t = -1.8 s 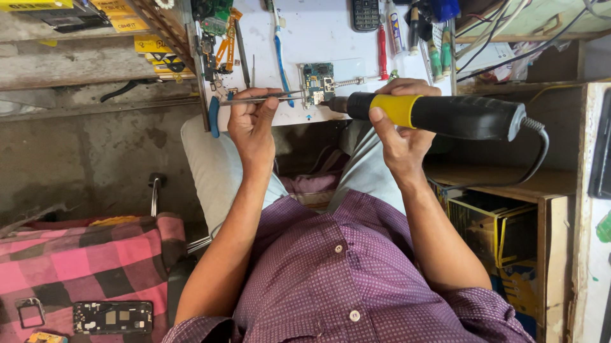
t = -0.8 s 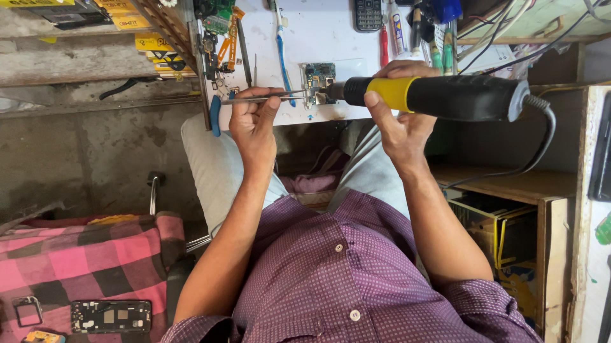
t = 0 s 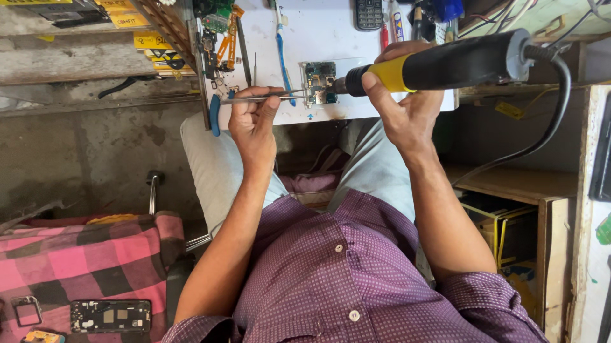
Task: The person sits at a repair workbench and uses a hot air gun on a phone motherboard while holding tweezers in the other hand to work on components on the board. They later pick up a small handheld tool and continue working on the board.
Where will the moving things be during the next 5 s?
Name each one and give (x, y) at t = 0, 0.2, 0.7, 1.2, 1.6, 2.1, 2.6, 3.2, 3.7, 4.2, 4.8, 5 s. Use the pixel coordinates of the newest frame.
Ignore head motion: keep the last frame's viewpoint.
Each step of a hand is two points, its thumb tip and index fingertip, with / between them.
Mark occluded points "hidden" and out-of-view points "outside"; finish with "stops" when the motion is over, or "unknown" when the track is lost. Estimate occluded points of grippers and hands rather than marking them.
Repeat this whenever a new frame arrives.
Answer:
black and yellow hot air gun: (425, 70) (412, 143) (424, 211) outside outside outside outside outside outside outside outside hidden
metal tweezers: (264, 97) (259, 157) (274, 218) outside outside outside outside outside outside outside outside outside
left hand: (277, 82)/(264, 75) (272, 144)/(260, 136) (288, 216)/(276, 207) outside outside outside outside outside outside outside outside outside
right hand: (358, 68)/(382, 50) (352, 139)/(375, 121) (367, 217)/(388, 202) outside outside outside outside outside outside outside outside outside

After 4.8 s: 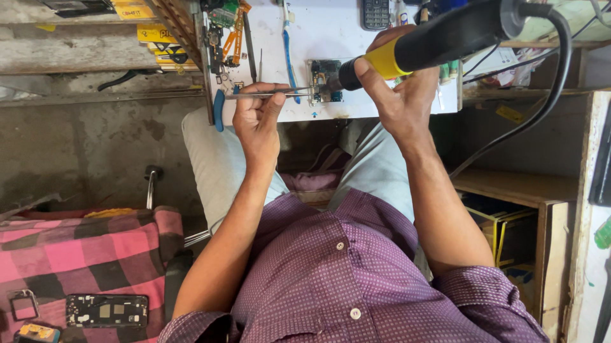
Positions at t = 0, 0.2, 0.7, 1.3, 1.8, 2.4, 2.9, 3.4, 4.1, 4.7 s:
black and yellow hot air gun: (418, 50) (446, 99) (496, 160) (524, 189) outside outside hidden hidden hidden hidden
metal tweezers: (269, 93) (279, 131) (287, 176) (269, 199) (246, 227) (207, 311) outside hidden hidden hidden
left hand: (283, 90)/(273, 83) (291, 131)/(281, 124) (302, 172)/(289, 161) (288, 200)/(275, 188) (266, 226)/(250, 211) (233, 315)/(214, 291) outside unknown
right hand: (359, 67)/(375, 48) (379, 114)/(399, 96) (403, 166)/(429, 143) (425, 198)/(457, 171) (453, 243)/(498, 207) outside unknown

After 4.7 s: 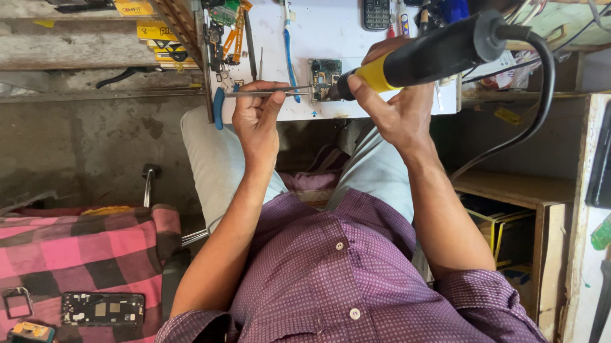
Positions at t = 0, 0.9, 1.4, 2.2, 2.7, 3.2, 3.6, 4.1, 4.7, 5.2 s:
black and yellow hot air gun: (407, 65) (330, 106) (328, 108) (317, 104) (339, 114) (335, 107) (326, 105) (334, 88) (348, 71) (356, 62)
metal tweezers: (268, 92) (239, 126) (241, 129) (228, 126) (238, 128) (233, 124) (229, 121) (238, 111) (250, 102) (253, 97)
left hand: (285, 92)/(276, 85) (249, 125)/(243, 119) (250, 130)/(245, 124) (237, 126)/(233, 120) (247, 129)/(242, 123) (242, 125)/(238, 118) (238, 122)/(235, 116) (248, 112)/(244, 106) (259, 102)/(254, 96) (262, 97)/(259, 92)
right hand: (354, 82)/(370, 62) (294, 119)/(304, 103) (291, 122)/(302, 109) (282, 120)/(290, 106) (302, 125)/(312, 111) (298, 120)/(309, 106) (291, 118)/(299, 104) (300, 101)/(309, 88) (314, 84)/(323, 71) (321, 77)/(330, 64)

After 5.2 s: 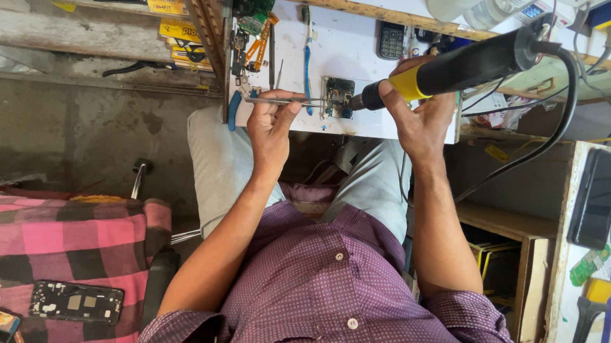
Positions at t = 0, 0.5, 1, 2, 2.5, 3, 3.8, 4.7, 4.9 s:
black and yellow hot air gun: (439, 74) (444, 71) (456, 65) (448, 56) (445, 52) (444, 57) (444, 47) (455, 30) (452, 28)
metal tweezers: (285, 101) (293, 97) (302, 94) (303, 88) (301, 85) (300, 89) (303, 83) (302, 68) (302, 67)
left hand: (297, 103)/(293, 96) (304, 99)/(300, 93) (315, 95)/(309, 88) (313, 88)/(308, 83) (311, 85)/(306, 80) (311, 89)/(305, 84) (314, 84)/(307, 79) (313, 69)/(308, 64) (313, 68)/(307, 64)
right hand: (384, 87)/(401, 73) (389, 83)/(406, 69) (400, 77)/(415, 64) (394, 70)/(410, 57) (390, 66)/(407, 50) (391, 69)/(407, 54) (389, 62)/(406, 47) (397, 44)/(414, 27) (396, 44)/(414, 26)

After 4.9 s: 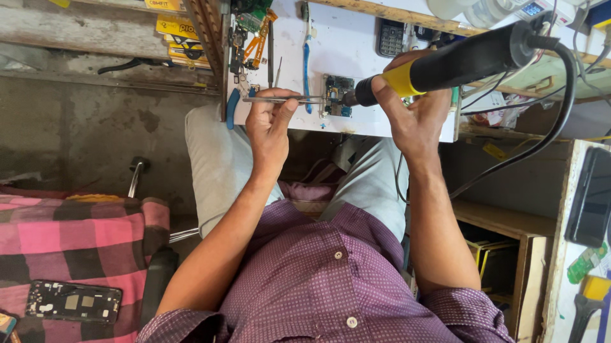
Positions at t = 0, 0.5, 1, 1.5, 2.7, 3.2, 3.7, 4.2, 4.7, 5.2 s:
black and yellow hot air gun: (432, 71) (428, 70) (428, 67) (424, 67) (439, 82) (440, 78) (434, 74) (435, 74) (443, 80) (451, 78)
right hand: (376, 83)/(394, 67) (374, 79)/(391, 64) (373, 79)/(390, 63) (370, 81)/(388, 64) (384, 91)/(401, 73) (387, 89)/(404, 73) (382, 87)/(397, 73) (382, 89)/(397, 75) (387, 90)/(404, 75) (393, 89)/(414, 74)

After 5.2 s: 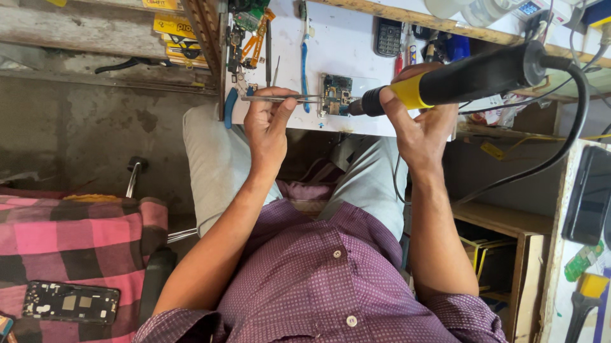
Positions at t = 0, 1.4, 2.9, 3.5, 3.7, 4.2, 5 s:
black and yellow hot air gun: (442, 85) (446, 72) (439, 51) (430, 41) (430, 41) (433, 45) (437, 84)
metal tweezers: (281, 98) (283, 92) (279, 86) (279, 81) (281, 80) (281, 81) (282, 86)
left hand: (293, 100)/(288, 93) (295, 93)/(291, 88) (289, 87)/(284, 82) (290, 82)/(285, 77) (291, 81)/(286, 76) (292, 82)/(288, 77) (293, 86)/(286, 81)
right hand: (385, 94)/(405, 80) (388, 84)/(404, 70) (381, 64)/(396, 51) (373, 55)/(391, 38) (373, 57)/(391, 39) (375, 59)/(393, 43) (376, 89)/(398, 74)

